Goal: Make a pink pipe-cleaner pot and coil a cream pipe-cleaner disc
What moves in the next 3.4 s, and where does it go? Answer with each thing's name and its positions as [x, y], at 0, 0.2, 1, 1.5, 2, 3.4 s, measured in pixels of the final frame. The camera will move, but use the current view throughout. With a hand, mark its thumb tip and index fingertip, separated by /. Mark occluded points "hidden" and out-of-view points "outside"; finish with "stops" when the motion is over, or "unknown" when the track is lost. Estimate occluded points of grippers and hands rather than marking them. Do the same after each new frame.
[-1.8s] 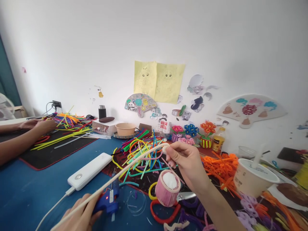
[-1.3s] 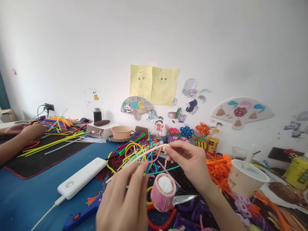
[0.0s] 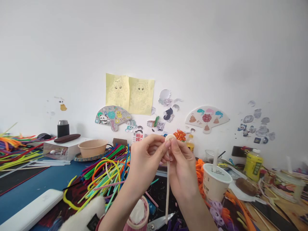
cream pipe-cleaner coil: [169, 139] [167, 138] [169, 149] [168, 143] [165, 139] [164, 140]
left hand: [173, 144]/[170, 146] [171, 143]/[169, 146] [170, 151]/[169, 156] [169, 145]/[165, 148] [167, 141]/[164, 143] [168, 144]/[165, 146]
right hand: [172, 139]/[169, 144] [172, 138]/[167, 146] [169, 150]/[171, 149] [169, 143]/[171, 144] [170, 141]/[169, 140] [170, 145]/[167, 142]

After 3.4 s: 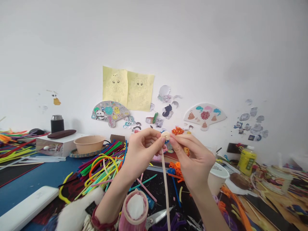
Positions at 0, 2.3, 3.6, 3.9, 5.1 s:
cream pipe-cleaner coil: [166, 136] [157, 136] [165, 140] [167, 143] [168, 147]
left hand: [170, 139]/[166, 142] [160, 138]/[156, 141] [168, 140]/[166, 145] [168, 143]/[166, 149] [169, 146]/[168, 154]
right hand: [172, 141]/[168, 138] [167, 142]/[161, 139] [170, 139]/[168, 139] [167, 139]/[167, 139] [166, 147]/[166, 149]

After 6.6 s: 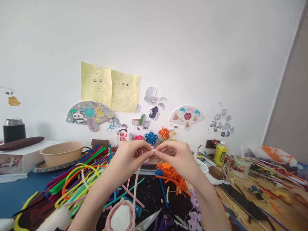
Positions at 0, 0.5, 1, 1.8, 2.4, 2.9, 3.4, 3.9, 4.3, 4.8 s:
cream pipe-cleaner coil: [154, 152] [157, 147] [160, 150] [159, 149] [155, 148] [156, 149] [156, 149] [154, 149] [154, 152] [155, 147]
left hand: [154, 152]/[154, 156] [158, 147]/[157, 151] [159, 149]/[158, 157] [159, 150]/[160, 153] [154, 149]/[153, 156] [156, 150]/[155, 155] [155, 150]/[155, 156] [154, 150]/[153, 158] [153, 152]/[153, 160] [156, 147]/[154, 153]
right hand: [153, 153]/[153, 154] [158, 147]/[159, 148] [164, 149]/[163, 148] [159, 151]/[160, 152] [155, 151]/[154, 150] [154, 151]/[155, 151] [153, 154]/[152, 153] [153, 152]/[153, 151] [152, 154]/[153, 156] [154, 149]/[154, 149]

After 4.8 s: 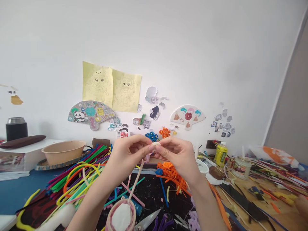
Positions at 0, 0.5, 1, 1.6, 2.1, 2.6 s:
cream pipe-cleaner coil: [156, 146] [157, 140] [157, 140] [154, 138] [156, 145] [156, 147]
left hand: [157, 146]/[155, 152] [156, 140]/[155, 142] [157, 141]/[155, 143] [152, 140]/[151, 143] [155, 144]/[154, 150] [154, 145]/[154, 150]
right hand: [155, 148]/[155, 148] [157, 142]/[157, 143] [156, 142]/[157, 142] [156, 141]/[155, 138] [155, 148]/[155, 147] [154, 150]/[155, 150]

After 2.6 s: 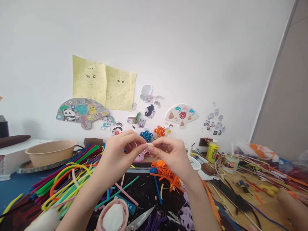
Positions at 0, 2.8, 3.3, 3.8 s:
cream pipe-cleaner coil: [149, 146] [75, 194] [55, 194] [64, 188]
right hand: [147, 149]/[148, 149] [72, 199]/[80, 196] [48, 198]/[58, 197] [52, 191]/[68, 187]

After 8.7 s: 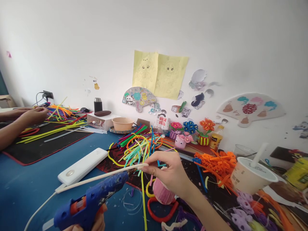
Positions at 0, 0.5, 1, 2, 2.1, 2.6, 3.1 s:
cream pipe-cleaner coil: [141, 166] [154, 154] [191, 137] [224, 124] [225, 122] [223, 120] [223, 119]
right hand: [141, 168]/[141, 171] [150, 160]/[154, 157] [190, 139]/[189, 141] [228, 124]/[225, 126] [228, 124]/[227, 125] [228, 118]/[225, 122] [228, 118]/[224, 122]

